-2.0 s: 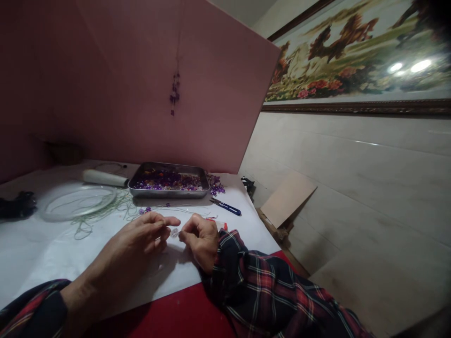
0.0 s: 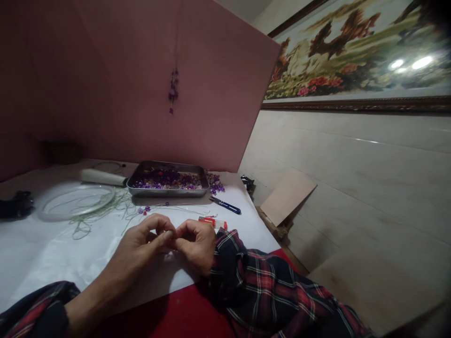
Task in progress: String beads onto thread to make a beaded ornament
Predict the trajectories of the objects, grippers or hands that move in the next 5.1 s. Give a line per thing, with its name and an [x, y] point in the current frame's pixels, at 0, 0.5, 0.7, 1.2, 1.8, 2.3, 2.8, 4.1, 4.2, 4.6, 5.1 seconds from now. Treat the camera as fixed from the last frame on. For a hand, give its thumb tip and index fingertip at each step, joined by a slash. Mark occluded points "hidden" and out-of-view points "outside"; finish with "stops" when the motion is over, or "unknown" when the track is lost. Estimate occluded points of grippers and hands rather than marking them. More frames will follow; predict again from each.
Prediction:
clear bead cluster on transparent thread: [171, 252] [174, 245] [175, 245] [177, 239] [176, 244] [175, 244] [174, 244] [173, 240] [173, 241] [173, 236] [173, 226]
left hand: [175, 230]/[170, 235] [174, 235]/[173, 240] [173, 235]/[171, 242] [182, 238]/[177, 235] [181, 230]/[174, 246] [181, 232]/[174, 248] [179, 231]/[172, 244] [171, 225]/[163, 229] [171, 226]/[162, 230] [170, 221]/[162, 228] [176, 226]/[176, 224]
right hand: [167, 241]/[173, 241] [171, 235]/[178, 237] [172, 233]/[180, 232] [180, 234]/[183, 240] [182, 237]/[183, 250] [181, 237]/[182, 249] [180, 238]/[182, 249] [177, 230]/[183, 235] [177, 231]/[183, 236] [180, 225]/[187, 232] [184, 221]/[183, 232]

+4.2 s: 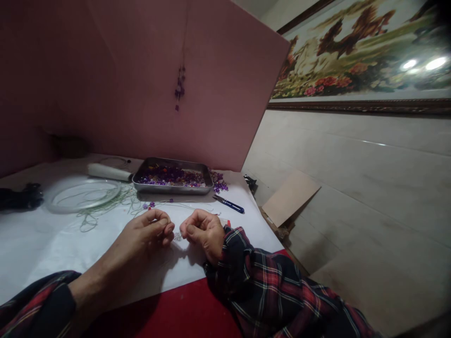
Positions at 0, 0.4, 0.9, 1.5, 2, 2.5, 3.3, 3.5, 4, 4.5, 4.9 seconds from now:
clear bead cluster on transparent thread: [178, 237] [177, 231] [178, 222] [178, 220] [177, 221] stops
left hand: [176, 222]/[167, 226] [175, 217]/[167, 223] [181, 221]/[181, 220] [182, 223]/[178, 219] [177, 223]/[175, 218] stops
right hand: [181, 227]/[188, 232] [185, 220]/[191, 228] [190, 217]/[188, 228] [185, 215]/[187, 218] [185, 219]/[187, 224] [182, 223]/[184, 229] [183, 232]/[184, 236] [184, 231]/[185, 235] [185, 229]/[185, 235] [190, 216]/[190, 224] [191, 214]/[190, 221]

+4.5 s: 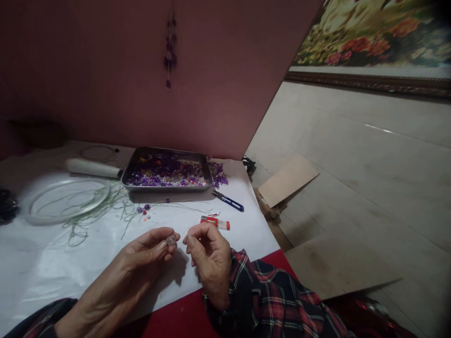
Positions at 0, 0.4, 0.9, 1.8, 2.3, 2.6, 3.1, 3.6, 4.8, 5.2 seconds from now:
right hand: [189, 237]/[189, 243] [190, 235]/[189, 241] [189, 241]/[188, 248] [181, 255]/[182, 263] [178, 256]/[180, 264] [179, 256]/[181, 264] [179, 254]/[182, 263] [180, 258]/[183, 266] stops

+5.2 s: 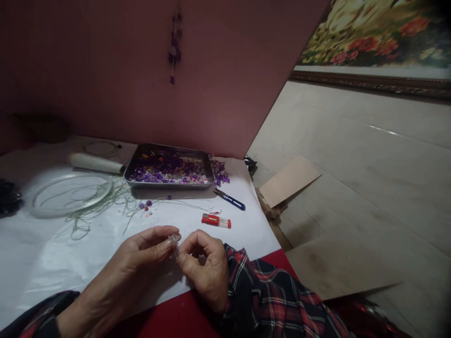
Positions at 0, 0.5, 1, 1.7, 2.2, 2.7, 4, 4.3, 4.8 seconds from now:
clear bead cluster on transparent thread: [174, 240] [176, 242] [177, 243] [174, 246] [177, 249] [178, 242] [186, 248] [180, 245] [175, 239]
left hand: [176, 241]/[175, 233] [176, 244]/[175, 234] [179, 241]/[178, 238] [178, 240]/[176, 240] [185, 244]/[180, 244] [181, 245]/[176, 235] [190, 249]/[185, 249] [187, 245]/[183, 241] [182, 242]/[176, 232]
right hand: [182, 256]/[185, 263] [180, 247]/[183, 258] [181, 246]/[182, 255] [178, 246]/[180, 254] [177, 249]/[176, 250] [180, 240]/[185, 241] [196, 228]/[202, 234] [196, 228]/[200, 232] [185, 237]/[188, 239]

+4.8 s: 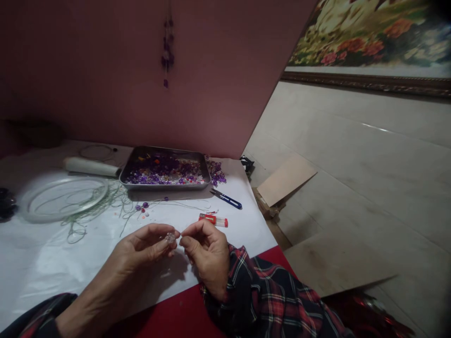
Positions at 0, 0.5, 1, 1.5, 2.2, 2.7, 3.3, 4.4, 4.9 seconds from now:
right hand: [180, 236]/[184, 238] [175, 247]/[182, 239] [176, 249]/[186, 236] [177, 249]/[184, 238] stops

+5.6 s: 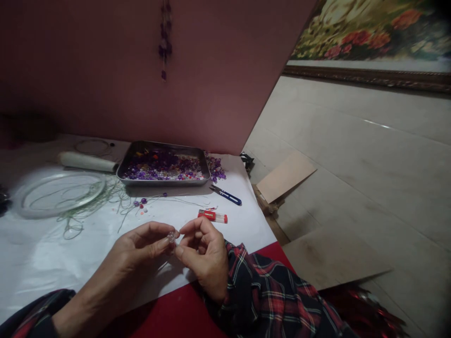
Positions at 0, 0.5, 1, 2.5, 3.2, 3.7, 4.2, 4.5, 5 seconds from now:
left hand: [177, 239]/[173, 233] [177, 239]/[173, 233] [177, 240]/[173, 233] [178, 241]/[174, 236] [178, 241]/[176, 237] [178, 241]/[176, 237] [178, 241]/[174, 238] [177, 241]/[174, 241] [174, 240]/[168, 244]
right hand: [177, 251]/[181, 236] [177, 250]/[182, 237] [176, 249]/[182, 235] [170, 256]/[181, 236] [174, 252]/[183, 233] [175, 248]/[185, 231] [174, 247]/[183, 233] [174, 249]/[181, 235] [182, 238]/[177, 242]

